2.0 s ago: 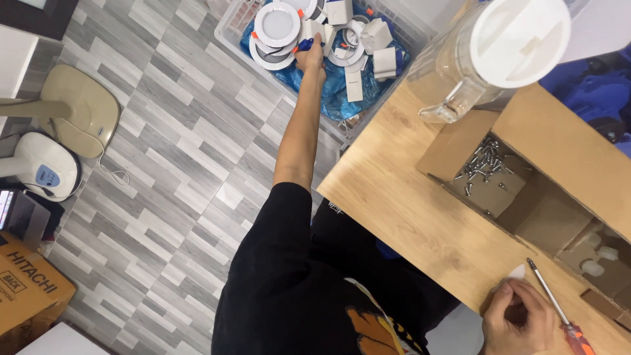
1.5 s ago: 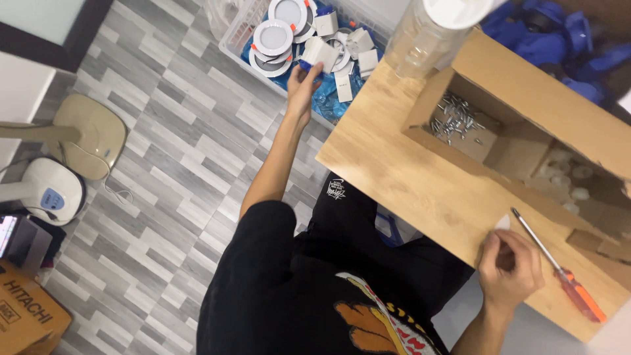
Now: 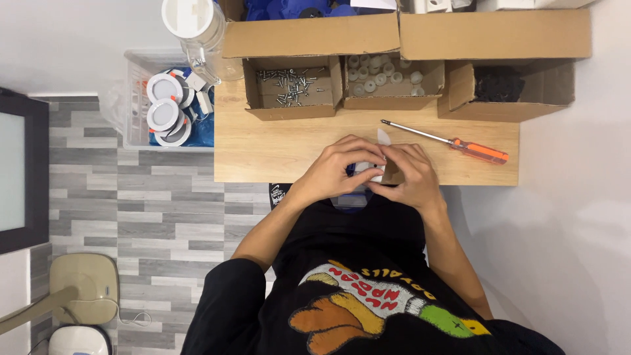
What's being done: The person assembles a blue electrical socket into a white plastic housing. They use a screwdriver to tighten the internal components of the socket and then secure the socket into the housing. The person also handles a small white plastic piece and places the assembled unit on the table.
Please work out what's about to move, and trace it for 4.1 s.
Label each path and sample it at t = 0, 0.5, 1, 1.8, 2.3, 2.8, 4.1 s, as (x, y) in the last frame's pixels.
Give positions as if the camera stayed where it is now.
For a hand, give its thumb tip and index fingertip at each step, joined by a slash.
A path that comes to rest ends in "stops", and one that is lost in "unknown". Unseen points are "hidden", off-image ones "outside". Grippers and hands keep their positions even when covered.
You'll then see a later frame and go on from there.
white and blue socket unit: (369, 171) (375, 170) (379, 171) (378, 172) (377, 172) (365, 165) (346, 157)
orange-handled screwdriver: (454, 143) (454, 143) (454, 143) (454, 143) (454, 143) (454, 143) (455, 156)
left hand: (382, 173)/(385, 165) (378, 178)/(383, 174) (389, 181)/(392, 176) (382, 172)/(391, 161) (382, 172)/(389, 165) (379, 118)/(367, 118) (353, 178)/(350, 144)
right hand: (370, 178)/(381, 147) (367, 179)/(378, 145) (370, 175)/(381, 151) (368, 175)/(380, 149) (366, 176)/(379, 148) (360, 179)/(376, 149) (469, 171)/(482, 168)

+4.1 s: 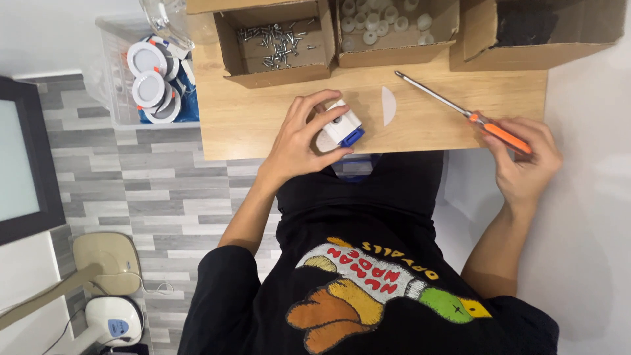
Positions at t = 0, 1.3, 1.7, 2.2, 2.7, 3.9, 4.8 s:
orange-handled screwdriver: (470, 115) (445, 157) (445, 154) (446, 153) (444, 153) (449, 151) (453, 148)
left hand: (353, 148)/(348, 109) (371, 141)/(363, 110) (371, 140)/(362, 109) (371, 140)/(363, 110) (371, 140)/(363, 109) (361, 137)/(359, 102) (358, 137)/(359, 103)
right hand: (486, 132)/(501, 127) (480, 162)/(479, 156) (467, 170)/(480, 166) (478, 163)/(487, 154) (474, 154)/(475, 150) (486, 146)/(480, 146) (478, 160)/(491, 146)

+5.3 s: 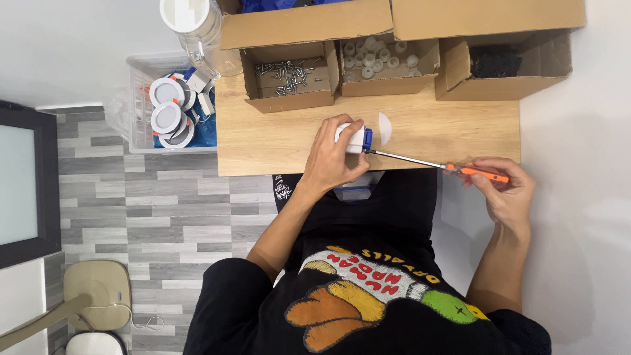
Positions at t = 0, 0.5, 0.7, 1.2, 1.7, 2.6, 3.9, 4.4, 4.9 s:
white and blue socket unit: (354, 138) (354, 138) (354, 137) (357, 140) (355, 138) (356, 138) (355, 150) stops
orange-handled screwdriver: (446, 167) (442, 166) (444, 166) (448, 167) (461, 162) (454, 169) (441, 178) stops
small metal screw: (369, 151) (368, 150) (367, 148) (370, 147) (317, 91) hidden hidden hidden hidden
left hand: (361, 154)/(360, 123) (362, 153)/(360, 122) (363, 152)/(361, 122) (370, 149)/(372, 137) (318, 96)/(312, 92) (367, 154)/(354, 136) (370, 162)/(369, 138) stops
right hand: (473, 174)/(478, 166) (480, 161)/(470, 157) (474, 171)/(477, 161) (478, 181)/(483, 175) (493, 179)/(498, 169) (494, 167)/(496, 164) (465, 190)/(475, 179) (474, 173)/(472, 175) (475, 175)/(469, 171)

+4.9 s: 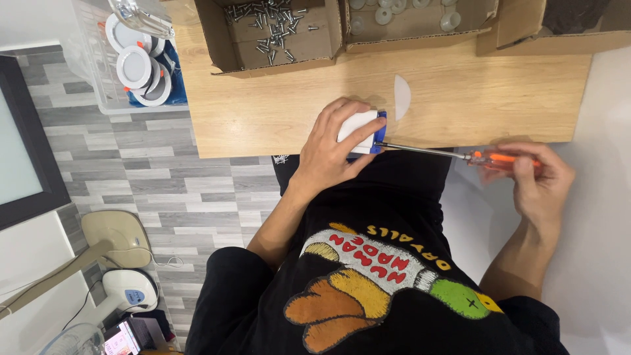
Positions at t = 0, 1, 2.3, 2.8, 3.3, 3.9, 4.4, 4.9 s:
orange-handled screwdriver: (468, 157) (470, 160) (471, 159) (469, 157) (470, 155) (474, 155) (483, 150) (495, 138)
left hand: (379, 144)/(381, 120) (379, 143)/(381, 118) (378, 144)/(384, 119) (375, 139)/(386, 118) (375, 140)/(386, 121) (379, 139)/(386, 123) (381, 135)/(385, 133) (281, 60)/(269, 69)
right hand: (511, 161)/(502, 150) (505, 168)/(516, 157) (506, 165)/(511, 157) (512, 155)/(503, 152) (495, 171)/(507, 167) (516, 166)/(519, 157) (528, 168)/(532, 160) (526, 165)/(542, 159)

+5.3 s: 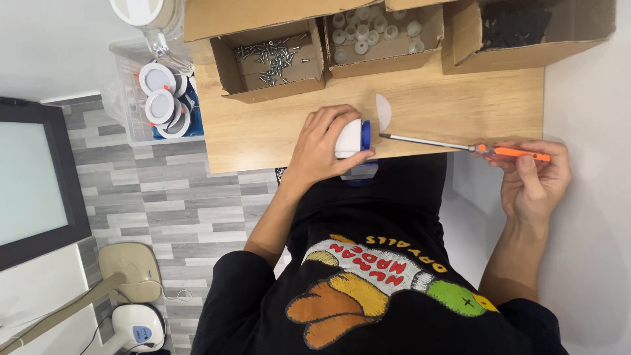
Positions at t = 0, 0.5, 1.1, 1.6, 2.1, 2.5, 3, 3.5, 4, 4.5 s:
orange-handled screwdriver: (471, 148) (466, 153) (459, 156) (454, 156) (453, 160) (454, 154) (454, 154) (447, 161) (446, 165) (444, 169)
left hand: (373, 154)/(358, 116) (373, 149)/(362, 133) (372, 152)/(366, 139) (369, 150)/(374, 139) (370, 150)/(375, 138) (371, 150)/(375, 138) (372, 150)/(378, 139) (371, 152)/(376, 144) (369, 153)/(378, 147) (360, 157)/(376, 150)
right hand: (523, 153)/(527, 148) (519, 157)/(521, 151) (511, 159)/(513, 153) (487, 164)/(497, 155) (498, 149)/(482, 152) (484, 169)/(501, 148) (488, 158)/(494, 150) (488, 151)/(480, 157) (483, 164)/(480, 156) (468, 181)/(480, 170)

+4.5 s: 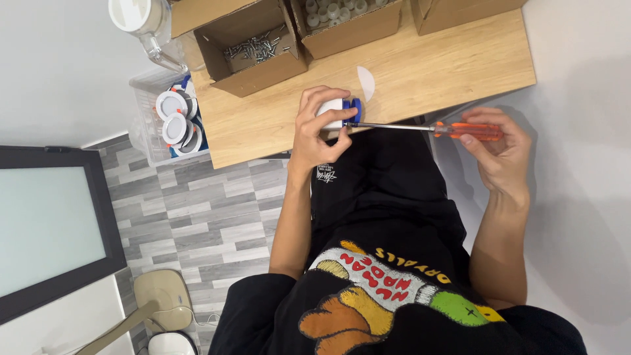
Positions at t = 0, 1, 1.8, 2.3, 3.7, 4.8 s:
white and blue socket unit: (339, 113) (333, 112) (334, 116) (323, 113) (333, 114) (335, 115)
orange-handled screwdriver: (434, 128) (435, 129) (446, 132) (461, 124) (450, 128) (437, 131)
left hand: (344, 126)/(355, 113) (340, 122)/(350, 114) (344, 121)/(349, 114) (326, 104)/(326, 101) (353, 126)/(344, 113) (348, 125)/(350, 116)
right hand: (461, 135)/(470, 122) (471, 121)/(470, 122) (483, 132)/(483, 127) (504, 135)/(503, 125) (500, 126)/(501, 119) (467, 136)/(475, 127)

